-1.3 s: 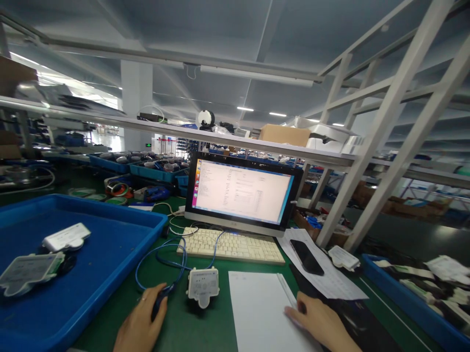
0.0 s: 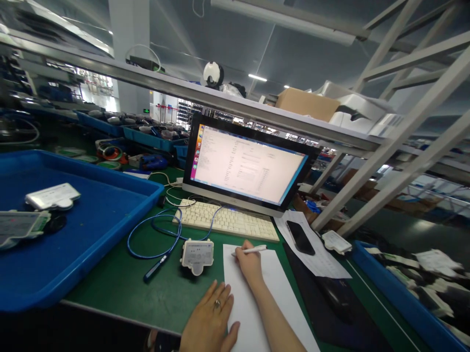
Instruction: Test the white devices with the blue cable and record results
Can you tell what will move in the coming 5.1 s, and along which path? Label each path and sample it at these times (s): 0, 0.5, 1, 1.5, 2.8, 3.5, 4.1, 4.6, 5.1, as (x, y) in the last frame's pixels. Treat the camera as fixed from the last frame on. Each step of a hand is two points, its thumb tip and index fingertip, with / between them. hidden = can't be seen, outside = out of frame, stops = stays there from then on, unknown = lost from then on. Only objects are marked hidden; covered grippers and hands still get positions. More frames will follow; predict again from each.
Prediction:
white pen: (250, 250) (250, 250) (250, 250) (251, 250) (260, 249) (262, 251) (263, 251) (259, 252) (257, 252)
left hand: (237, 323)/(237, 298) (238, 322)/(237, 299) (237, 323)/(236, 298) (237, 322)/(236, 298) (226, 304)/(230, 297) (226, 303)/(229, 298) (234, 313)/(233, 299) (237, 320)/(238, 298) (238, 322)/(237, 299)
right hand: (238, 249)/(243, 255) (238, 249)/(241, 256) (239, 250)/(242, 257) (239, 249)/(243, 257) (245, 242)/(245, 246) (246, 244)/(248, 249) (247, 245)/(249, 249) (246, 250)/(249, 257) (245, 251)/(247, 258)

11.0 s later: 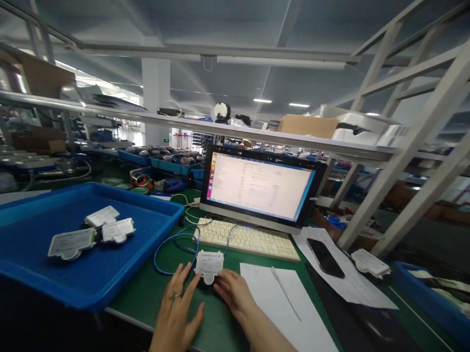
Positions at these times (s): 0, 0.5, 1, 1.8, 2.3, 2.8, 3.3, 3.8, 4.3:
left hand: (197, 300)/(201, 275) (206, 283)/(211, 273) (210, 278)/(215, 269) stops
right hand: (218, 269)/(222, 272) (291, 275)/(288, 270) (331, 276)/(324, 281) (333, 277)/(328, 283) (334, 276)/(335, 293) stops

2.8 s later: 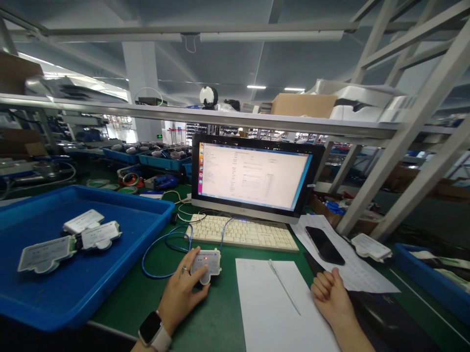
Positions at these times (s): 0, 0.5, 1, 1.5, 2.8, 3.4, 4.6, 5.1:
blue cable with probe: (162, 274) (162, 274) (162, 274) (162, 274) (162, 274) (162, 274) (198, 245) (198, 245)
left hand: (203, 281)/(207, 270) (202, 280)/(207, 270) (203, 280)/(207, 270) (203, 281)/(208, 269) (203, 281)/(208, 270) (195, 277)/(193, 253) (202, 253)/(202, 244) (201, 254)/(200, 243)

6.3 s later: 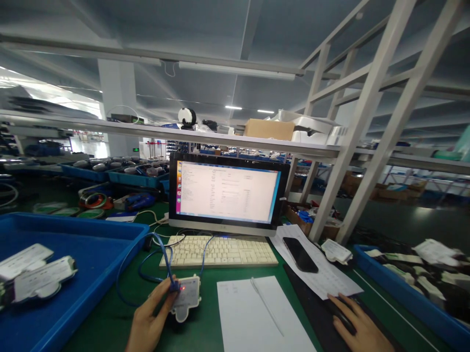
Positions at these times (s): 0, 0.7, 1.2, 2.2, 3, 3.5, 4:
blue cable with probe: (173, 281) (172, 282) (173, 282) (173, 282) (174, 282) (174, 283) (144, 291)
white pen: (267, 306) (267, 306) (267, 306) (267, 306) (264, 300) (273, 282) (278, 289)
left hand: (175, 298)/(175, 281) (174, 297)/(175, 281) (174, 298)/(175, 280) (174, 298)/(175, 281) (174, 296)/(177, 280) (174, 297)/(177, 280) (156, 290)/(152, 278)
right hand: (335, 315)/(328, 297) (337, 314)/(329, 296) (337, 314)/(335, 301) (337, 313)/(334, 301) (265, 311)/(274, 314) (256, 287)/(259, 289) (254, 285)/(256, 287)

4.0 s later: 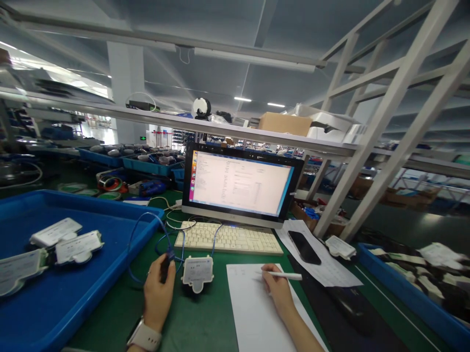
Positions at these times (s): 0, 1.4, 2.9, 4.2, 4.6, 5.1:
white pen: (283, 275) (260, 274) (260, 273) (276, 270) stops
right hand: (261, 269)/(263, 271) (242, 275)/(244, 282) (244, 275)/(247, 281) (256, 263)/(261, 271) stops

